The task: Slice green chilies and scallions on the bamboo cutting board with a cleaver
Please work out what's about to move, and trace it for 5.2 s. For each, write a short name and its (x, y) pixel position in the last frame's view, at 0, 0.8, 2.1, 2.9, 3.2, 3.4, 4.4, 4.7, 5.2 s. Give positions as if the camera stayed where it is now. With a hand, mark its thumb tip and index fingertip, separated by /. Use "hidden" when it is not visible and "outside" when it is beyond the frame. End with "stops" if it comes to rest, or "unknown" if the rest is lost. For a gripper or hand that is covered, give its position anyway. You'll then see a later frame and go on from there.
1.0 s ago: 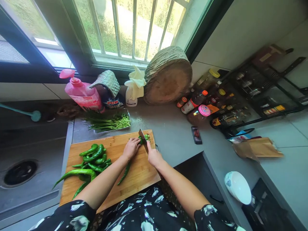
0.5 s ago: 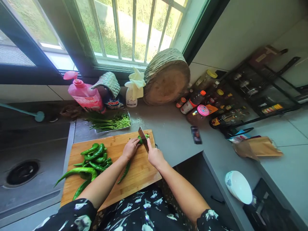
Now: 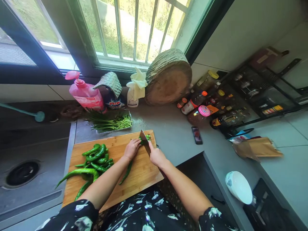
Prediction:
left hand: (141, 144)/(142, 142) (140, 147)/(140, 140) (141, 148)/(142, 141) (139, 146)/(139, 146) (140, 146)/(139, 146) (142, 149)/(140, 152) (137, 147)/(137, 141) (137, 146)/(138, 140) (139, 146)/(140, 138)

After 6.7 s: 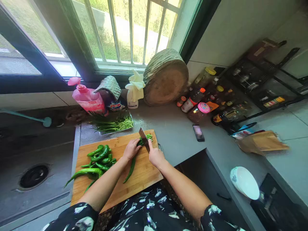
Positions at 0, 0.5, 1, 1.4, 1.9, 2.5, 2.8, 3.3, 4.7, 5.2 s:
cleaver with red-brown handle: (144, 139) (143, 141) (141, 140) (142, 138) (139, 140) (140, 141) (138, 142) (138, 142) (136, 142) (147, 139)
green chili pepper: (141, 142) (140, 144) (140, 143) (139, 143) (139, 144) (137, 144) (136, 145) (136, 145) (134, 145) hidden
pile of green chili slices: (149, 137) (149, 137) (149, 137) (149, 137) (149, 137) (149, 137) (149, 137) (149, 137) (149, 137) (141, 140)
left hand: (141, 145)/(141, 140) (140, 145)/(140, 142) (140, 146)/(140, 144) (139, 146)/(139, 141) (138, 146)/(139, 145) (135, 146)/(137, 143) (134, 146)/(135, 146) (135, 146)/(136, 147) (133, 146)/(134, 147) (139, 148)/(145, 140)
right hand: (152, 154)/(150, 140) (150, 157)/(148, 142) (149, 157)/(147, 141) (150, 155)/(148, 139) (147, 157)/(145, 143) (146, 154)/(146, 141) (146, 158)/(144, 142) (145, 154)/(145, 141) (141, 156)/(141, 143) (150, 150)/(152, 139)

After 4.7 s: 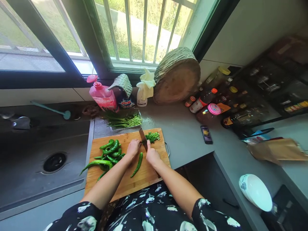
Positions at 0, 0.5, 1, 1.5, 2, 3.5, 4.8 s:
cleaver with red-brown handle: (144, 139) (155, 137) (158, 138) (158, 139) (159, 140) (161, 138) (154, 147)
left hand: (141, 144)/(142, 144) (147, 146)/(152, 138) (148, 140)/(151, 137) (147, 142)/(153, 135) (146, 145)/(150, 137) (150, 143)/(152, 141) unknown
right hand: (148, 154)/(149, 141) (157, 149)/(160, 138) (161, 150)/(162, 139) (162, 150)/(162, 140) (163, 151)/(163, 140) (164, 149)/(165, 138) (165, 148)/(166, 148)

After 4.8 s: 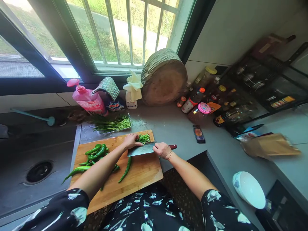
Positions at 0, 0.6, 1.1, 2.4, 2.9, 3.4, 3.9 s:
cleaver with red-brown handle: (143, 150) (142, 150) (150, 142) (151, 137) (154, 137) (157, 140) (153, 161)
right hand: (155, 149)/(155, 150) (154, 149)/(155, 150) (163, 146)/(162, 146) (156, 146)/(156, 147) (160, 147)/(159, 148) (164, 150)/(163, 152) (169, 165)/(166, 164)

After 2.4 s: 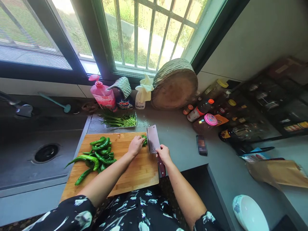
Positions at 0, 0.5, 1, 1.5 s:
cleaver with red-brown handle: (154, 139) (157, 140) (159, 143) (151, 164)
right hand: (157, 149)/(156, 150) (160, 151)/(160, 152) (165, 154)/(163, 157) (167, 171)/(164, 169)

